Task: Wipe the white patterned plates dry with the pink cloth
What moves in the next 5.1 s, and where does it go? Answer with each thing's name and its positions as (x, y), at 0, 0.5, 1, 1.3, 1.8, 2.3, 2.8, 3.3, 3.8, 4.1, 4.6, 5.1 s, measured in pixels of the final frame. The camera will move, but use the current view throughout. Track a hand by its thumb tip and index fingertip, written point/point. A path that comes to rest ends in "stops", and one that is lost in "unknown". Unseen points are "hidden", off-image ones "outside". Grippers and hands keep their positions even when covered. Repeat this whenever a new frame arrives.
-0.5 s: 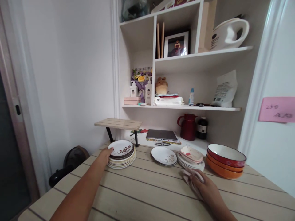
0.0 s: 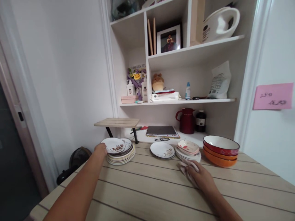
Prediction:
white floral-patterned plate: (117, 146) (113, 147) (167, 179) (173, 185) (171, 181) (171, 182) (174, 185) (170, 181) (173, 186) (171, 182) (169, 183) (168, 180)
pink cloth: (189, 171) (188, 168) (205, 160) (178, 164) (172, 179) (176, 174) (167, 178) (173, 183) (169, 169) (168, 177) (166, 171) (166, 174)
right hand: (189, 168)/(186, 163) (189, 167)/(186, 162) (209, 158)/(210, 155) (183, 170)/(176, 162) (180, 207)/(165, 192) (181, 182)/(173, 172) (173, 188)/(161, 163) (181, 191)/(170, 186) (176, 171)/(174, 164) (179, 182)/(170, 173) (167, 180)/(165, 167) (166, 180)/(164, 177)

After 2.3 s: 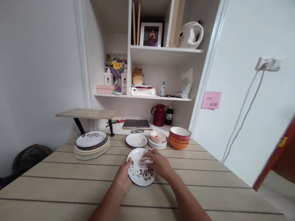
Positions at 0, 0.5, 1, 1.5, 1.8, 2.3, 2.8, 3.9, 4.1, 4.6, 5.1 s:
pink cloth: (146, 160) (138, 164) (143, 168) (140, 156) (139, 163) (138, 159) (138, 161) (140, 174) (134, 162) (143, 153) (131, 156)
left hand: (135, 158)/(136, 154) (134, 155)/(139, 155) (133, 156)/(137, 153) (133, 156)/(137, 153) (133, 156)/(136, 153) (133, 156)/(135, 152) (133, 157)/(135, 153) (131, 156)/(134, 152) (129, 153)/(138, 152) stops
right hand: (150, 166)/(144, 159) (143, 171)/(134, 151) (149, 173)/(140, 171) (147, 157)/(145, 151) (148, 166)/(141, 160) (138, 166)/(137, 155) (137, 167)/(136, 164) (152, 177)/(145, 176) (139, 168)/(135, 163) (143, 162)/(143, 154) (134, 169)/(133, 169)

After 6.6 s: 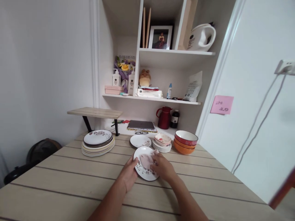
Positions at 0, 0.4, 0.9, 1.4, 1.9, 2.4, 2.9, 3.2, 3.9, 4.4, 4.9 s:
white floral-patterned plate: (147, 164) (146, 162) (145, 162) (146, 166) (143, 165) (143, 165) (145, 167) (147, 170) (146, 168) (148, 170) (145, 167)
pink cloth: (147, 161) (147, 156) (142, 170) (147, 153) (147, 156) (139, 162) (145, 176) (141, 158) (139, 162) (141, 152) (143, 176)
left hand: (141, 158)/(140, 151) (140, 157)/(139, 150) (138, 154)/(144, 155) (143, 161)/(143, 156) (140, 161)/(140, 153) (135, 154)/(144, 155) (133, 154)/(145, 155) (136, 154)/(146, 155) (135, 154)/(146, 155) (135, 154)/(146, 154) (132, 154)/(146, 156)
right hand: (153, 167)/(152, 165) (151, 162)/(150, 160) (148, 177)/(146, 175) (151, 159)/(149, 150) (153, 161)/(149, 158) (143, 166)/(139, 155) (153, 180)/(150, 177) (144, 162)/(143, 160) (142, 167)/(142, 164) (142, 163)/(140, 155) (151, 185)/(145, 180)

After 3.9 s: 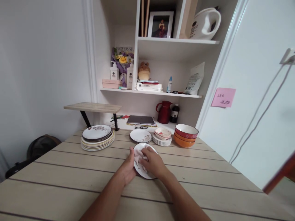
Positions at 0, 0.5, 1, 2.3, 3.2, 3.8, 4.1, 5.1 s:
pink cloth: (140, 156) (142, 146) (144, 169) (151, 174) (141, 154) (149, 149) (139, 155) (149, 149)
right hand: (142, 160)/(142, 157) (142, 156)/(140, 149) (152, 177)/(146, 173) (150, 174)/(146, 166) (144, 158)/(140, 155) (151, 151)/(150, 149) (138, 167)/(138, 166) (151, 150)/(149, 148)

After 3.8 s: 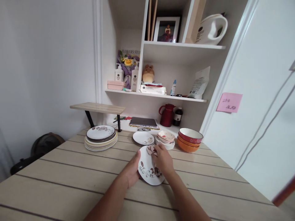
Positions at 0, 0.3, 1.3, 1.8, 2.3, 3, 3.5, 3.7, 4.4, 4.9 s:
pink cloth: (152, 152) (142, 157) (152, 151) (143, 170) (156, 159) (158, 152) (154, 158) (152, 161) stops
right hand: (154, 154)/(153, 152) (141, 169)/(140, 168) (153, 153)/(152, 151) (145, 175)/(141, 169) (157, 157)/(156, 149) (158, 151)/(161, 148) unknown

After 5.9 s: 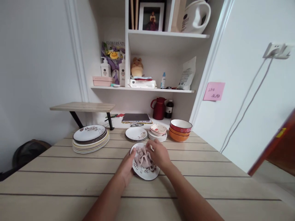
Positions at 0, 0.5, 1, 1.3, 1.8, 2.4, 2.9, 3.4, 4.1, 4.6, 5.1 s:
pink cloth: (144, 157) (140, 158) (146, 152) (138, 147) (139, 164) (141, 149) (162, 165) (138, 161) (149, 166) (144, 148) (152, 173)
left hand: (138, 148)/(141, 146) (135, 147)/(143, 148) (133, 146)/(142, 146) (134, 147)/(144, 146) (129, 147)/(144, 149) (134, 147)/(143, 146) (133, 147)/(141, 147) stops
right hand: (149, 151)/(147, 148) (140, 166)/(137, 152) (146, 151)/(143, 144) (141, 155)/(134, 144) (141, 174)/(135, 165) (142, 151)/(139, 146) (158, 165)/(155, 158) (141, 167)/(133, 160) (152, 172)/(144, 166) (143, 150)/(141, 144) (152, 176)/(146, 169)

